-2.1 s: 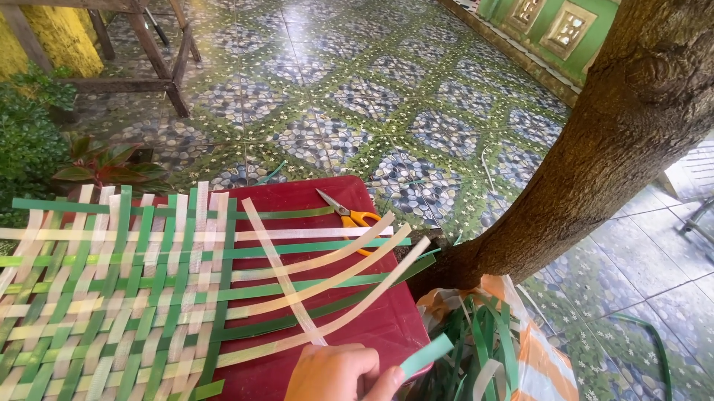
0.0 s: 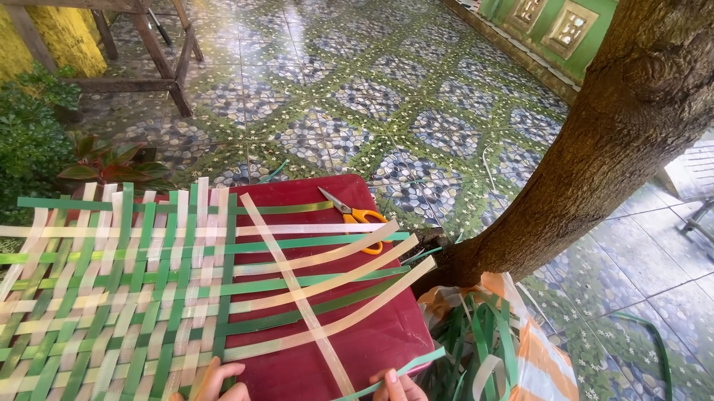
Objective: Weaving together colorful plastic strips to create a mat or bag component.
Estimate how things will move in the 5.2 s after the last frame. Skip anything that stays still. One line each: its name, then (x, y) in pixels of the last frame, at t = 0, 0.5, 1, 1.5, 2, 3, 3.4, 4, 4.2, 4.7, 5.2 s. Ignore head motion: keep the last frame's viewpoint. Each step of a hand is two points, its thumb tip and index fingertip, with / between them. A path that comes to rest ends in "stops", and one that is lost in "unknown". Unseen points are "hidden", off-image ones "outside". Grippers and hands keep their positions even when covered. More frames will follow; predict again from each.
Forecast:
cream plastic strip: (301, 301) (301, 301) (301, 301) (301, 301) (300, 280) (288, 295) (283, 297) (275, 297) (266, 297) stops
light green plastic strip: hidden hidden hidden (328, 350) (320, 346) (315, 329) stops

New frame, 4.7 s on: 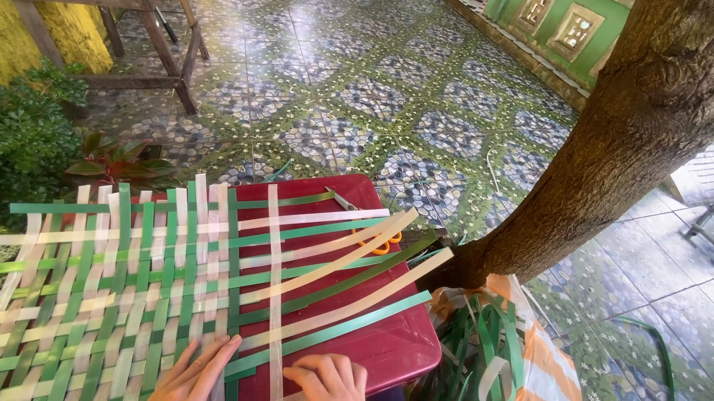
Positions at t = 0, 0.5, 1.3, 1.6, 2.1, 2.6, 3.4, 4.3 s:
cream plastic strip: (276, 299) (277, 298) (248, 297) (250, 300) (250, 303) (247, 301) stops
left hand: outside/(241, 336) outside/(244, 337) (252, 390)/(239, 332) (226, 299)/(217, 277) (263, 251)/(232, 270) (254, 250)/(224, 274) (228, 367)/(220, 290) (217, 378)/(224, 297)
right hand: (261, 392)/(281, 369) (274, 315)/(290, 313) (251, 314)/(260, 324) (252, 319)/(262, 326) (254, 319)/(259, 319) (253, 319)/(256, 321) (257, 335)/(250, 309) (250, 333)/(252, 309)

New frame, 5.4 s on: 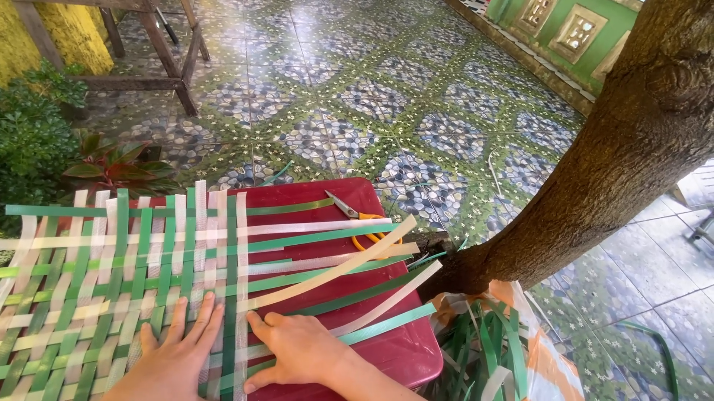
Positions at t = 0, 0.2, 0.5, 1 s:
right hand: (239, 386)/(242, 316) (240, 385)/(242, 316) (243, 387)/(250, 327) (249, 344)/(268, 290)

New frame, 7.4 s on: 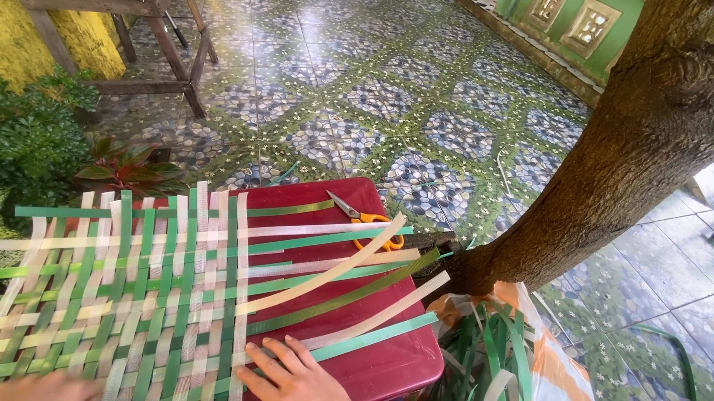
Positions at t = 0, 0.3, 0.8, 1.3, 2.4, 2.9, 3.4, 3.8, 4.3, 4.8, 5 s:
dark green plastic strip: (98, 213) (98, 213) (98, 213) (98, 213) (97, 238) (64, 231) (96, 240) (100, 230) (103, 218) (99, 214) (100, 208)
left hand: (120, 387)/outside (215, 307)/(209, 265) (233, 304)/(209, 260) (209, 270)/(180, 223) (208, 253)/(178, 241) (129, 241)/(117, 220) (56, 250)/(62, 222) (73, 231)/(52, 237) (83, 220)/(61, 224) (60, 207)/(48, 236) (39, 211)/(63, 233)
right hand: (254, 399)/(237, 372) outside/(238, 379) (228, 260)/(246, 249) (232, 263)/(260, 226) (232, 265)/(256, 233) stops

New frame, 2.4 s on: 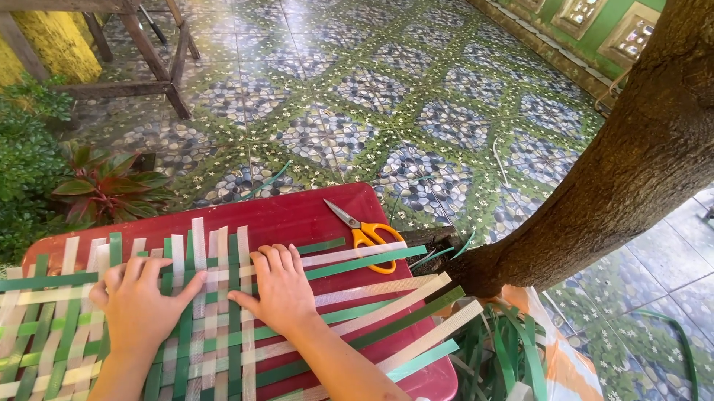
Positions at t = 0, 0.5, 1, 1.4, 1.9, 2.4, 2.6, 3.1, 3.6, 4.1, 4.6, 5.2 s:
dark green plastic strip: (78, 278) (39, 273) (79, 271) (82, 262) (84, 249) (79, 246) (80, 241) (89, 232) (90, 249) (91, 259) (88, 269) (86, 265)
left hand: (203, 280)/(169, 269) (114, 276)/(99, 255) (35, 285)/(40, 254) (52, 265)/(30, 272) (63, 252)/(39, 257) (35, 239)/(25, 272) (11, 247)/(42, 268) (95, 270)/(53, 219) (111, 288)/(54, 226) (125, 306)/(71, 234) (122, 306)/(75, 257) (106, 263)/(103, 229)

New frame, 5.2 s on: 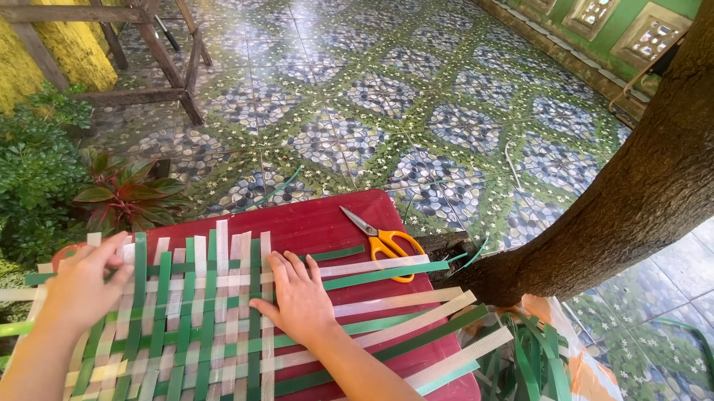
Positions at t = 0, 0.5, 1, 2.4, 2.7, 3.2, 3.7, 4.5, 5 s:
dark green plastic strip: (116, 273) (131, 270) (131, 270) (124, 227) (116, 226) (117, 236) (117, 240) (112, 245) (112, 245)
left hand: (131, 269)/(128, 235) (141, 276)/(124, 259) (121, 250)/(127, 284) (125, 239)/(65, 222) (124, 232)/(88, 224) (103, 235)/(103, 246) (104, 241)/(103, 250) (105, 248)/(100, 254) (117, 235)/(111, 259)

